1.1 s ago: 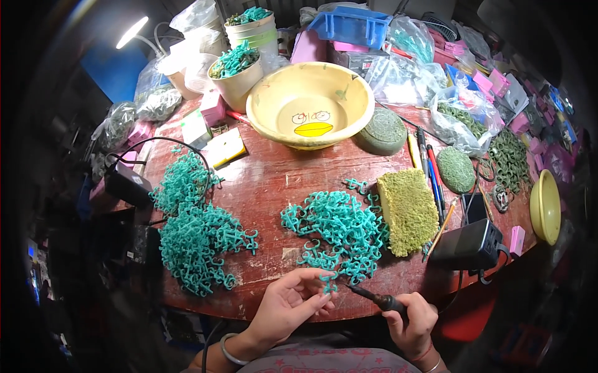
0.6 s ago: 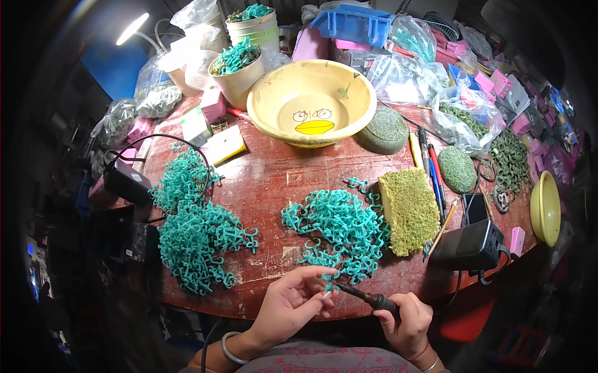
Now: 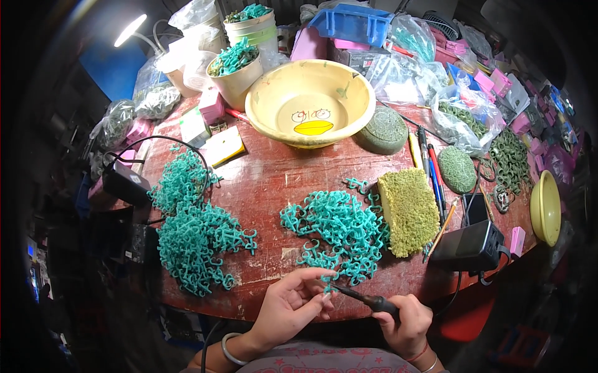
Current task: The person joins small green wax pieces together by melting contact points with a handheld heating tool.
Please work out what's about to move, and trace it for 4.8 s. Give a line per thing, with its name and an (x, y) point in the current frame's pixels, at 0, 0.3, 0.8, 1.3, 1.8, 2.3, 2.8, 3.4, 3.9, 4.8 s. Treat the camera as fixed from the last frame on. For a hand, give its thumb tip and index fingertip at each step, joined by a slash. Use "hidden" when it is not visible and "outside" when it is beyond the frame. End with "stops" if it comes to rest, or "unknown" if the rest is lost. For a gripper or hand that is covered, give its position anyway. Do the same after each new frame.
black handheld heating tool: (375, 302) (434, 269) (389, 301) (380, 300) (430, 275) (423, 272) (422, 272) (422, 274) (422, 274) (352, 277)
small green wax piece: (328, 283) (327, 283) (327, 282) (328, 283) (297, 280) (293, 270) (288, 273) (281, 276) (283, 276) (302, 288)
small green wax piece: hidden hidden hidden hidden hidden hidden hidden (312, 263) (317, 263) (331, 278)
left hand: (324, 298)/(331, 270) (325, 296)/(330, 271) (324, 296)/(329, 271) (325, 297)/(330, 271) (306, 293)/(305, 274) (313, 271)/(308, 257) (325, 275)/(324, 266) (302, 271)/(297, 267) (307, 276)/(299, 253) (329, 289)/(322, 263)
right hand: (371, 312)/(390, 304) (431, 284)/(444, 281) (383, 309)/(398, 304) (377, 311)/(394, 305) (423, 287)/(436, 283) (419, 284)/(429, 281) (423, 282)/(428, 281) (417, 284)/(428, 281) (419, 284)/(428, 282) (346, 288)/(359, 281)

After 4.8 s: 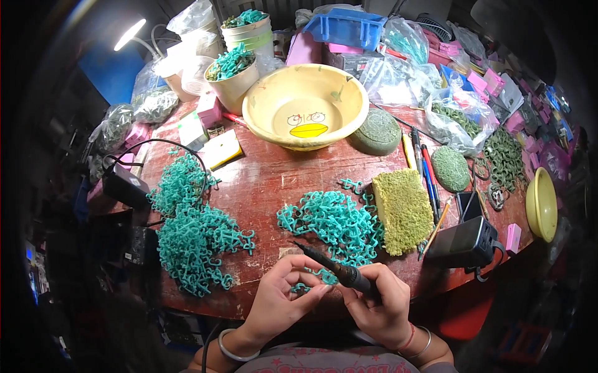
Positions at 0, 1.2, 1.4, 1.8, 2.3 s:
black handheld heating tool: (348, 275) (379, 275) (433, 264) (385, 294) (374, 295)
right hand: (343, 286)/(355, 278) (376, 284)/(388, 275) (433, 280)/(444, 272) (378, 302)/(393, 296) (369, 303)/(387, 297)

